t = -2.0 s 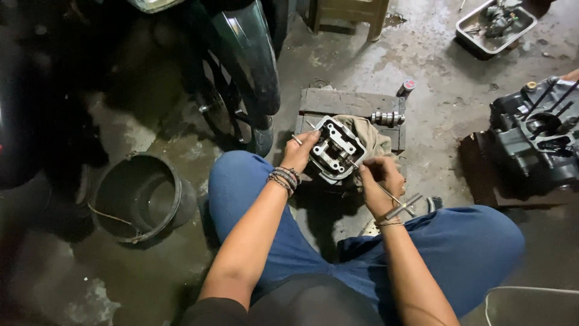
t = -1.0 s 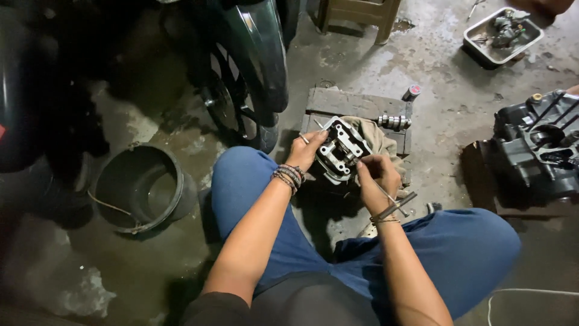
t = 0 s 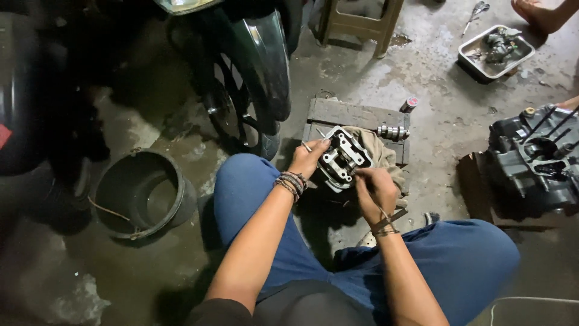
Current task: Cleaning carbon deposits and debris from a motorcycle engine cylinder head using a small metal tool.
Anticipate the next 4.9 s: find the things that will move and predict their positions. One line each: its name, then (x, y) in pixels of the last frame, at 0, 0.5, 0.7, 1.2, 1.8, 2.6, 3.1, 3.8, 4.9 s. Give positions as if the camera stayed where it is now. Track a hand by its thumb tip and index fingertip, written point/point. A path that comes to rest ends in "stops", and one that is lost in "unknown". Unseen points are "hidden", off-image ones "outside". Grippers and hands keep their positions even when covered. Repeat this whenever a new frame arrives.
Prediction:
metal T-handle tool: (382, 209) (390, 203) (393, 204) (392, 207) (396, 207) (402, 209) (399, 215) (393, 204) (402, 194)
right hand: (358, 175)/(356, 171) (364, 175)/(364, 169) (363, 176)/(364, 171) (363, 178)/(365, 173) (362, 176)/(366, 172) (370, 187)/(371, 181) (375, 181)/(371, 174) (370, 177)/(366, 172) (380, 176)/(374, 172)

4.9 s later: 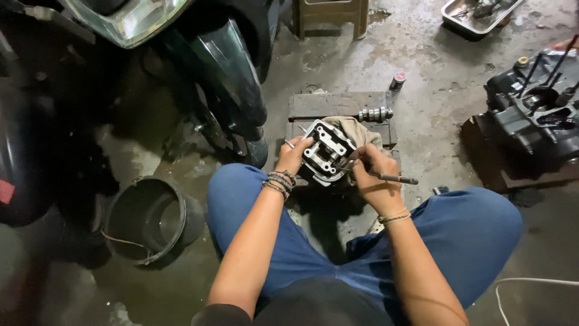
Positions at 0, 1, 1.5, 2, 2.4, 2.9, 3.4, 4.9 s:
metal T-handle tool: (385, 177) (384, 188) (384, 182) (392, 180) (383, 184) (381, 177) (382, 175) (368, 198)
right hand: (359, 163)/(353, 159) (357, 167)/(350, 165) (361, 168)/(353, 167) (368, 160)/(359, 157) (362, 164)/(355, 160) (357, 165)/(350, 164) (355, 162)/(349, 160) (343, 173)/(338, 172)

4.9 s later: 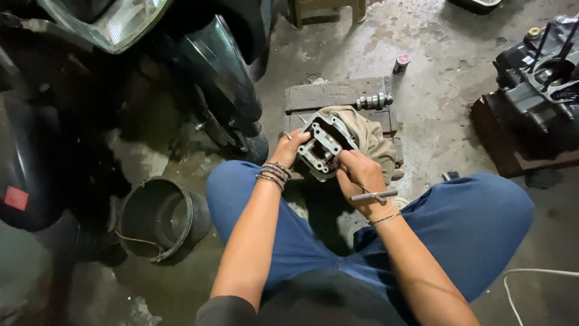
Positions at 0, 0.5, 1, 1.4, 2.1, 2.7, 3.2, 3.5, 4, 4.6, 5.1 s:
metal T-handle tool: (367, 192) (373, 192) (373, 186) (372, 183) (370, 185) (378, 179) (377, 177) (378, 177) (372, 179) stops
right hand: (341, 167)/(335, 166) (344, 171)/(339, 171) (345, 171)/(339, 167) (348, 169)/(343, 169) (344, 168)/(340, 168) (352, 168)/(343, 173) (350, 166)/(342, 170) (354, 164)/(344, 169) (346, 167)/(341, 168) stops

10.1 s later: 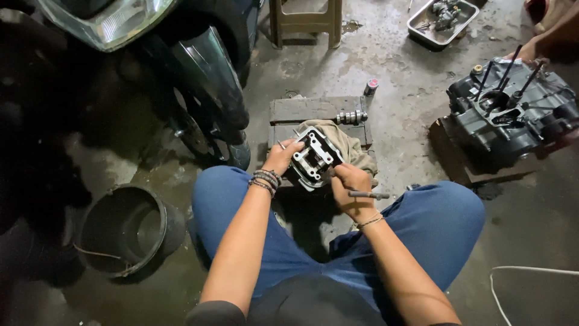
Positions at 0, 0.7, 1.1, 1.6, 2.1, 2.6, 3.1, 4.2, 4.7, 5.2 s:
metal T-handle tool: (360, 193) (352, 195) (355, 193) (366, 188) (350, 204) (350, 200) (340, 207) (356, 194) (358, 196) (372, 179)
right hand: (336, 176)/(333, 180) (328, 177)/(325, 179) (332, 176)/(326, 178) (343, 172)/(336, 174) (334, 180)/(330, 182) (335, 175)/(334, 177) (324, 183)/(324, 186) (336, 176)/(330, 180) (338, 172)/(332, 173) (349, 168)/(339, 173)

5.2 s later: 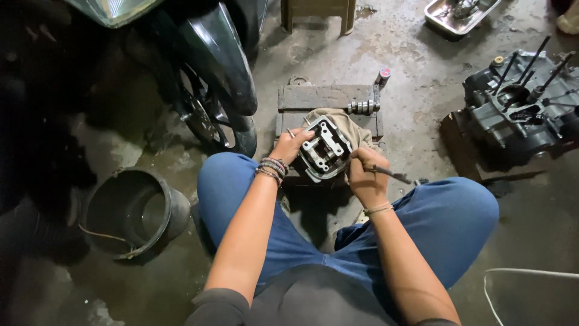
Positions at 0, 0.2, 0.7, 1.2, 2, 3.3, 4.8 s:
metal T-handle tool: (382, 170) (379, 176) (369, 193) (367, 189) (383, 187) (356, 197) (366, 186)
right hand: (358, 158)/(347, 163) (354, 159)/(343, 163) (343, 170)/(337, 166) (345, 167)/(336, 164) (353, 171)/(343, 172) (340, 172)/(338, 172) (340, 169)/(335, 172)

